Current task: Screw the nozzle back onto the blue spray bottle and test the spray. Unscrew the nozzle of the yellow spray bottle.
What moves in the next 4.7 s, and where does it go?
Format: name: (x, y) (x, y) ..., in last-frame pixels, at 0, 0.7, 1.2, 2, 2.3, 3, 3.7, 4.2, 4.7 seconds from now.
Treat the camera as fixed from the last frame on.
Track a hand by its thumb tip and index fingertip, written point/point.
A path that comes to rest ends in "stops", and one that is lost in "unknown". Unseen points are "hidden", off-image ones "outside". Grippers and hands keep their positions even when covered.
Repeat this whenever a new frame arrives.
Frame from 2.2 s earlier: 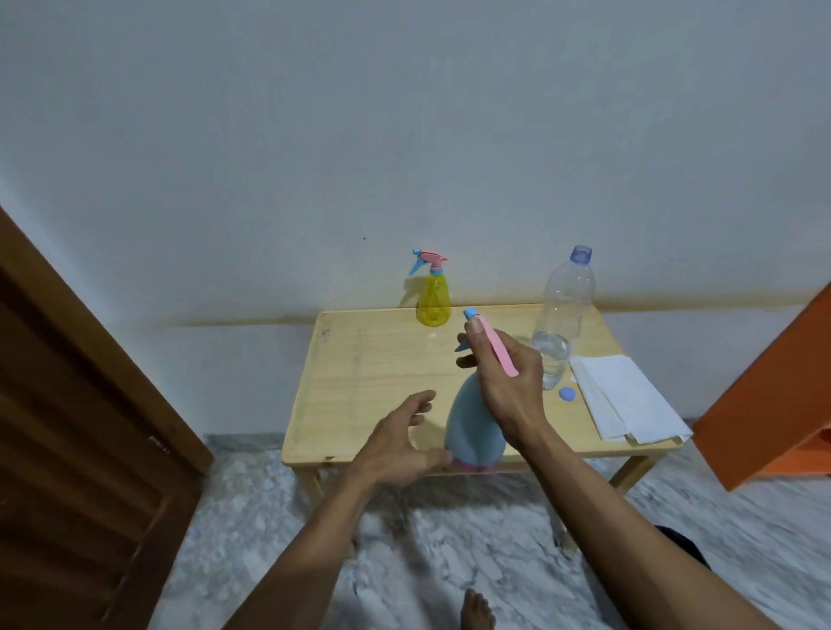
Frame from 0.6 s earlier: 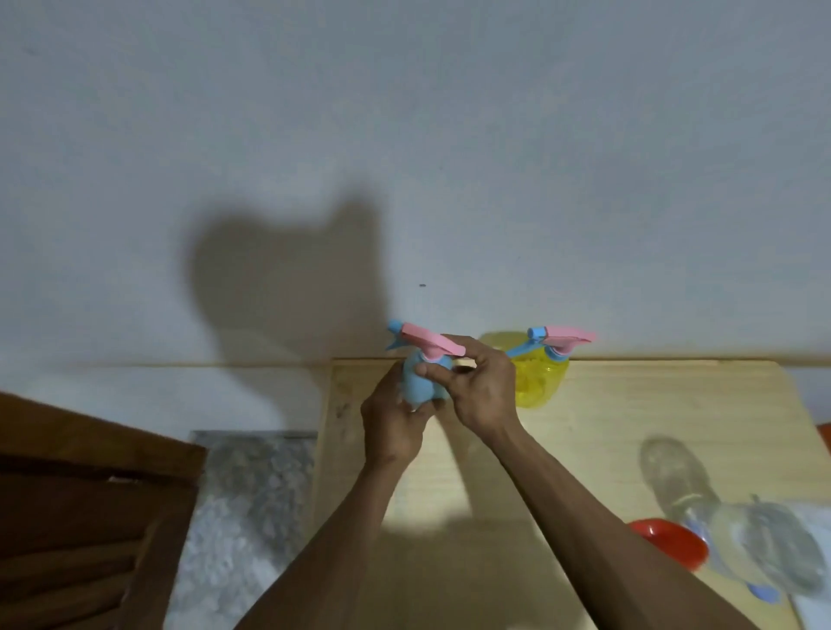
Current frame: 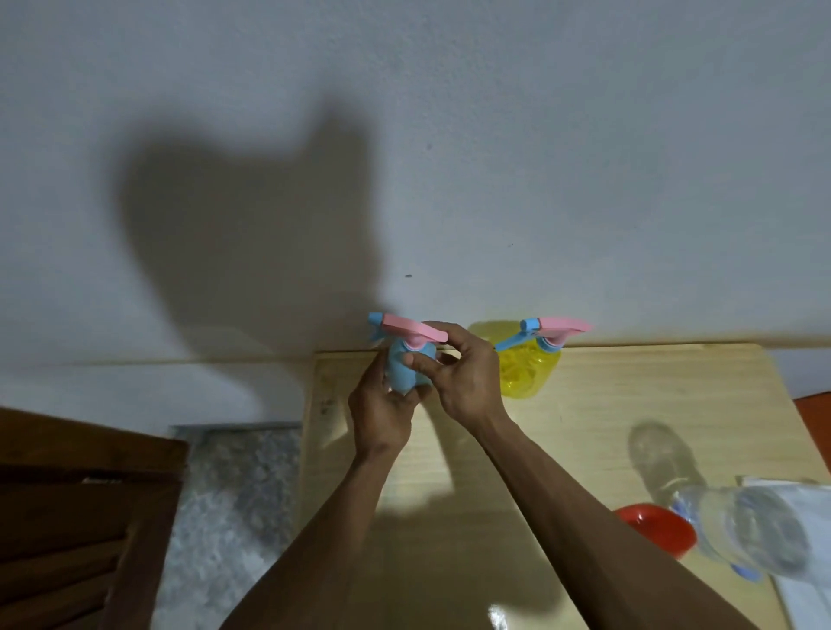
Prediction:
yellow spray bottle body: (526, 369) (519, 371) (551, 431) outside outside outside outside outside outside
pink and blue spray nozzle with tube: (551, 330) (552, 329) (588, 353) outside outside outside outside hidden outside
left hand: (426, 387)/(398, 351) (543, 394)/(504, 350) (587, 446)/(521, 394) outside outside outside outside outside outside
right hand: (405, 359)/(418, 328) (544, 346)/(562, 312) (575, 375)/(580, 362) outside outside outside outside outside (740, 615)/(777, 566)

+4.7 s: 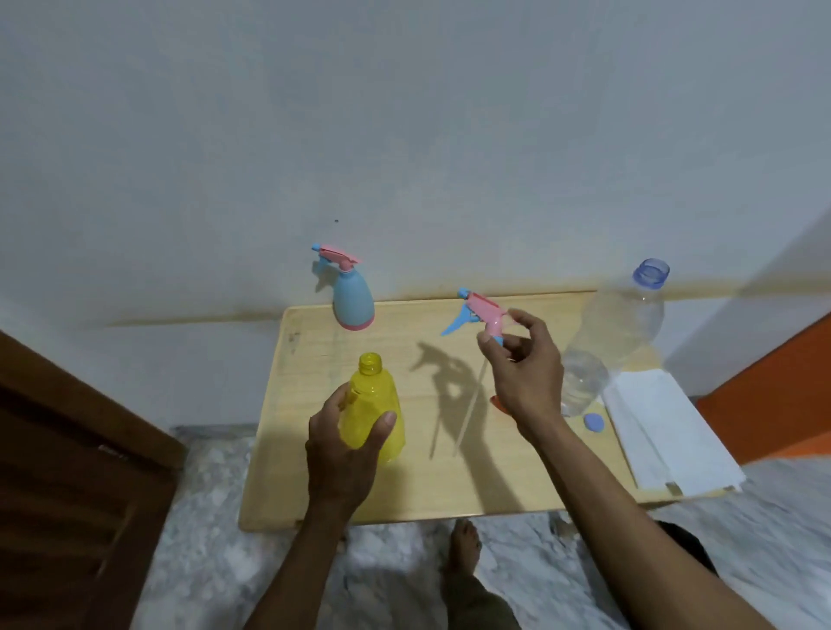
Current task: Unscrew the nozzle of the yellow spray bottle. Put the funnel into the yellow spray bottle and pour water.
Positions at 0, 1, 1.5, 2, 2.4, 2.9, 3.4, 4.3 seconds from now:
yellow spray bottle body: (371, 410) (397, 409) (399, 409) (396, 407) (399, 407) (396, 412) stops
pink and blue spray nozzle with tube: (483, 313) (441, 369) (441, 376) stops
red funnel: (499, 404) (499, 404) (499, 404) (512, 400) (431, 325) (395, 356) stops
left hand: (389, 418)/(351, 385) (415, 417)/(385, 384) (415, 419)/(384, 384) (417, 420)/(381, 386) (419, 418)/(381, 386) (417, 420)/(382, 392) (417, 430)/(356, 381) (427, 378)/(368, 341)
right hand: (485, 332)/(508, 312) (446, 377)/(456, 366) (457, 375)/(470, 362) (502, 394)/(515, 401) (442, 342)/(449, 337) (410, 381)/(416, 364) (430, 383)/(442, 354) (572, 329)/(653, 308)

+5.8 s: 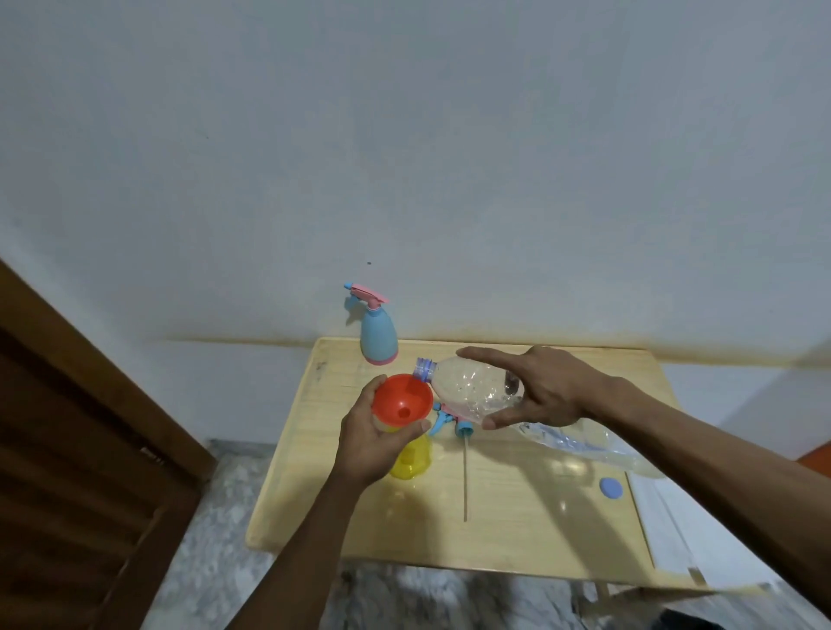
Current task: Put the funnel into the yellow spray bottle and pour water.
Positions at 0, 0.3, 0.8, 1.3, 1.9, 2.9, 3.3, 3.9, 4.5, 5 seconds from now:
clear plastic water bottle: (532, 413) (531, 417) (529, 415) (530, 415) (534, 428) (602, 404) stops
right hand: (482, 422)/(461, 344) (486, 431)/(460, 357) (488, 432)/(459, 362) (490, 433)/(460, 361) (480, 429)/(475, 344) (570, 399)/(646, 363) (574, 403)/(658, 372) (575, 407)/(661, 374) stops

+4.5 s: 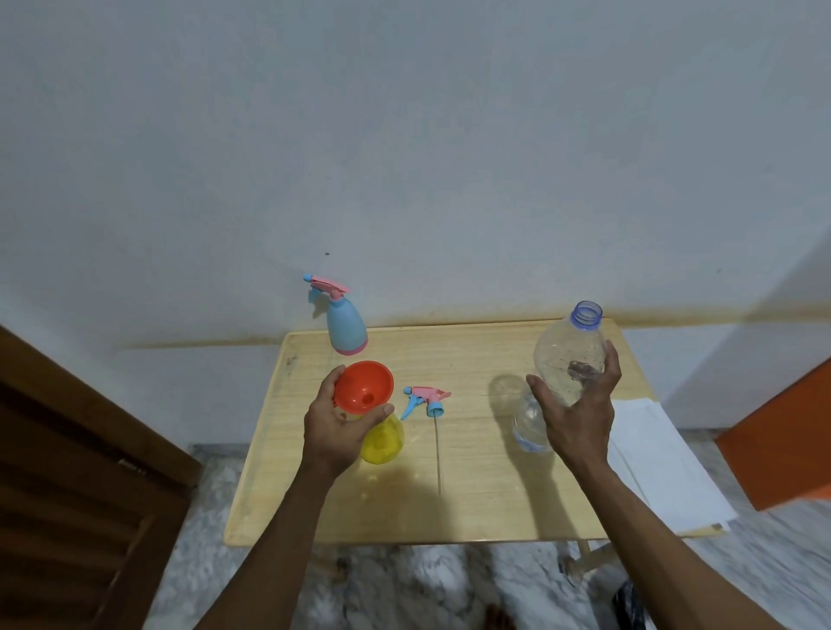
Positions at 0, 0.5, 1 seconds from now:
red funnel: (362, 387) (359, 382) (385, 339)
left hand: (390, 407)/(344, 367) (386, 400)/(342, 361) (412, 365)/(366, 320)

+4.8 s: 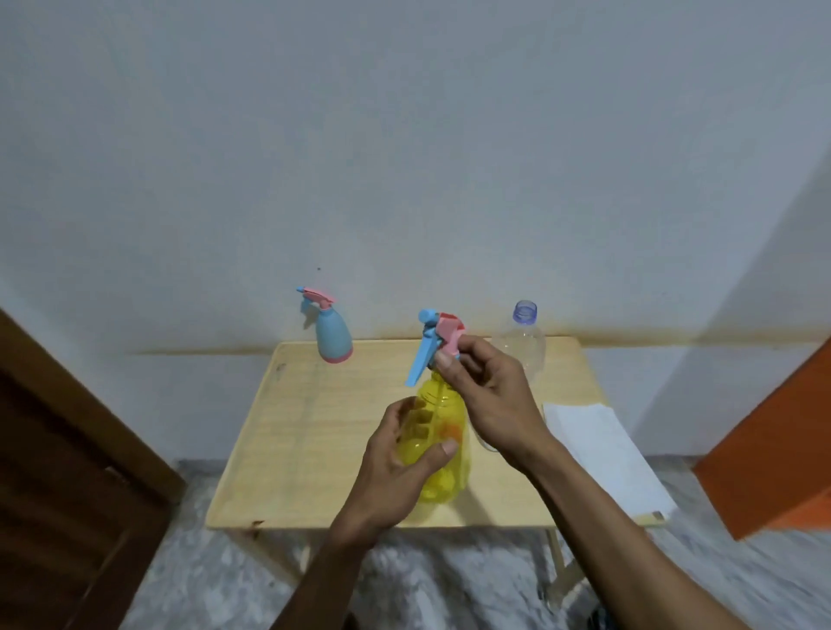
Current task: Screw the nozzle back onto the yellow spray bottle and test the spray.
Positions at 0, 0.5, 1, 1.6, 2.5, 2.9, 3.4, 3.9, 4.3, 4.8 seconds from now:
yellow spray bottle body: (435, 439) (442, 421) (430, 407) (428, 400) (424, 398) (419, 401) (420, 442) (371, 551) outside outside
pink and blue spray nozzle with tube: (444, 333) (443, 305) (460, 287) (453, 280) (415, 273) (412, 276) (430, 317) (382, 408) (375, 545) (357, 562)
left hand: (453, 444)/(428, 405) (452, 414)/(438, 375) (437, 390)/(425, 355) (428, 377)/(420, 344) (416, 380)/(420, 353) (416, 376)/(416, 348) (413, 413)/(422, 402) (351, 490)/(383, 489) (276, 552)/(273, 523) (257, 607)/(242, 580)
right hand: (436, 353)/(431, 353) (448, 332)/(439, 332) (426, 316)/(441, 306) (426, 305)/(424, 298) (412, 289)/(405, 289) (403, 282)/(398, 293) (403, 315)/(395, 312) (358, 390)/(360, 424) (355, 522)/(358, 571) (340, 546)/(344, 602)

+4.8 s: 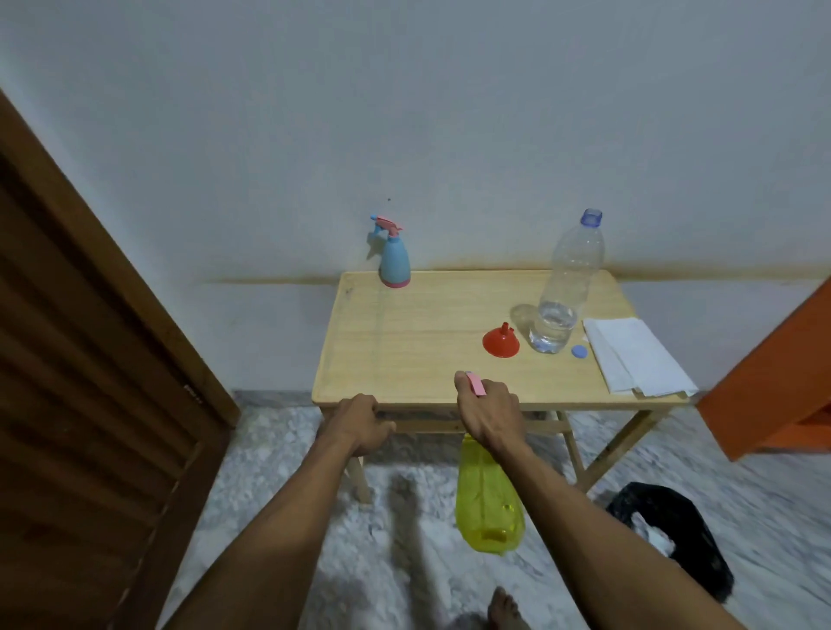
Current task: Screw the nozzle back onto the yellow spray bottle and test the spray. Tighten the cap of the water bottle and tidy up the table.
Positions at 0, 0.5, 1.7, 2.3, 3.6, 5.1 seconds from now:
yellow spray bottle body: (490, 496) (483, 493) (478, 289) (479, 214) (452, 209) (509, 215)
pink and blue spray nozzle with tube: (475, 383) (479, 380) (492, 230) (481, 182) (457, 192) (498, 187)
left hand: (395, 421)/(373, 411) (385, 422)/(369, 416) (485, 338)/(476, 300) (485, 270)/(466, 247) (466, 258)/(452, 246) (593, 248)/(565, 230)
right hand: (463, 371)/(465, 411) (469, 367)/(479, 397) (479, 227)/(468, 233) (472, 226)/(479, 226) (456, 228)/(463, 228) (577, 344)/(583, 349)

